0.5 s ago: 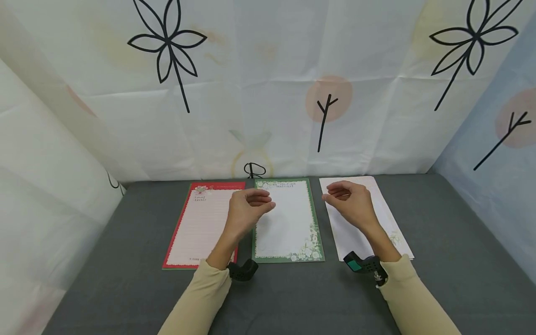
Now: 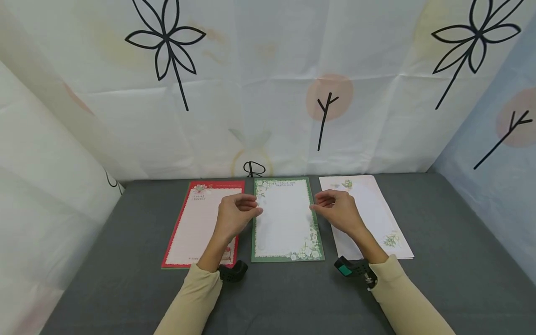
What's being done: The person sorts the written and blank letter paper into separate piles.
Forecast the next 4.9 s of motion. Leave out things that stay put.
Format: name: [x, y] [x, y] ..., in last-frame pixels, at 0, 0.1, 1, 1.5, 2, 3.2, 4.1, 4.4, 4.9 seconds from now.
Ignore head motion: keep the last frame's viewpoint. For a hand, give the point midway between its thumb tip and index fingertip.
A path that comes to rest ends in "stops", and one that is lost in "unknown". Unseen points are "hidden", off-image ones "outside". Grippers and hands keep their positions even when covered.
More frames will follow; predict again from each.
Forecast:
green-bordered letter paper: [285, 217] [285, 217] [285, 216] [285, 216] [286, 216] [288, 217] [279, 207] [262, 206] [221, 211]
left hand: [257, 205] [257, 207] [255, 214] [256, 215] [257, 216] [258, 216] [246, 208] [226, 206] [187, 212]
right hand: [313, 203] [312, 205] [311, 213] [312, 212] [312, 211] [313, 209] [310, 201] [292, 200] [250, 205]

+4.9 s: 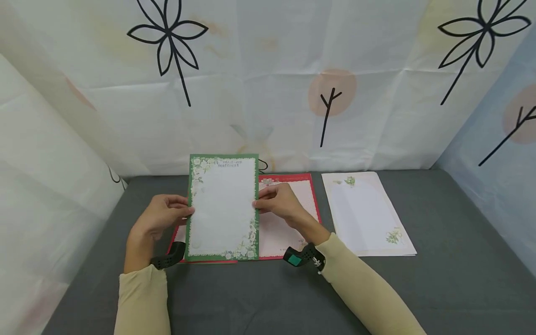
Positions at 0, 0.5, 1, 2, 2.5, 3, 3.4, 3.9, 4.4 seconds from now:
green-bordered letter paper: [223, 207] [212, 208] [213, 212] stops
left hand: [189, 208] [181, 209] [182, 213] [183, 213] [199, 197] [237, 197] [254, 205] [258, 208] [258, 212]
right hand: [252, 202] [240, 205] [241, 209] [243, 206] [260, 200] [290, 198] [306, 200] [313, 203] [315, 208]

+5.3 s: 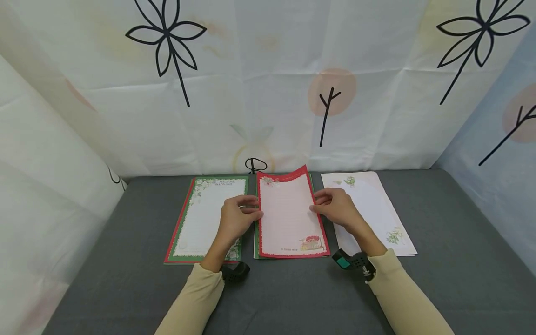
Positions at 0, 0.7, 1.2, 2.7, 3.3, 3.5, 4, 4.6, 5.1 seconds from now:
red-bordered letter paper: [289, 213] [292, 210] [297, 205] [359, 200] [362, 205] [362, 206] [362, 211] stops
left hand: [259, 207] [260, 210] [264, 209] [327, 203] [331, 205] [331, 206] [332, 207] [331, 200] [308, 196]
right hand: [312, 203] [317, 199] [325, 199] [386, 194] [390, 201] [391, 203] [391, 205] [387, 195] [368, 189]

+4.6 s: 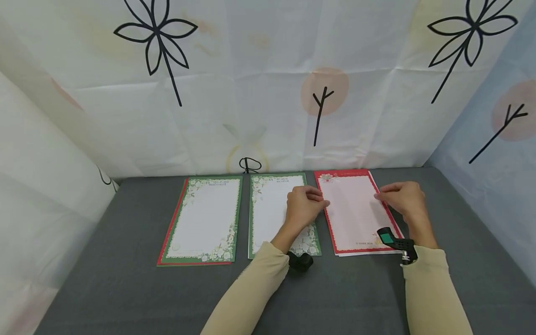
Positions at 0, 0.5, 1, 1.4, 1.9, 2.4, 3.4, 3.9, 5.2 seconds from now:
left hand: [325, 199] [302, 195] [273, 195] [256, 194] [251, 200] [250, 206] stops
right hand: [380, 194] [362, 188] [344, 190] [331, 192] [315, 198] [308, 206] [307, 206] [306, 206] [307, 196]

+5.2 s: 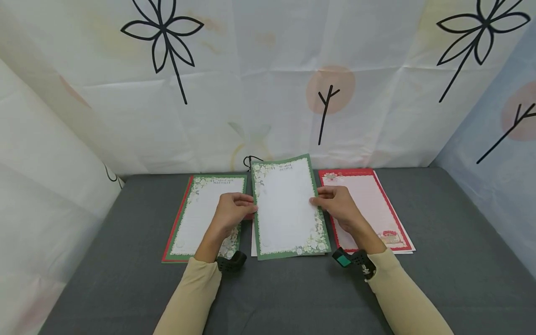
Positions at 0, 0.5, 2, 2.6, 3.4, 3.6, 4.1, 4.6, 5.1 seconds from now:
green-bordered letter paper: [286, 207] [281, 200] [213, 204] [208, 209] [212, 211] stops
left hand: [254, 205] [247, 200] [178, 201] [175, 209] [179, 210] [179, 210] [180, 211] [180, 209] [199, 193]
right hand: [312, 195] [309, 196] [243, 201] [238, 205] [240, 209] [240, 209] [240, 209] [240, 206] [259, 198]

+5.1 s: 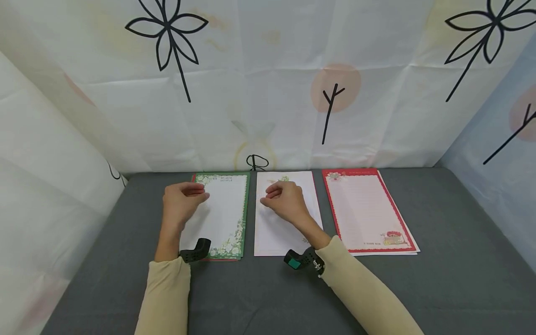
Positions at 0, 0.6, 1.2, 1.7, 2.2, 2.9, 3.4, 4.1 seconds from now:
white floral letter paper: [287, 211] [287, 211] [287, 211] [288, 211] [289, 211] [291, 205] [309, 195] [346, 193]
left hand: [203, 192] [248, 197] [258, 199] [260, 206] [260, 205] [260, 198] [275, 196] [313, 194]
right hand: [262, 198] [301, 195] [313, 197] [314, 206] [313, 206] [317, 196] [339, 186] [374, 183]

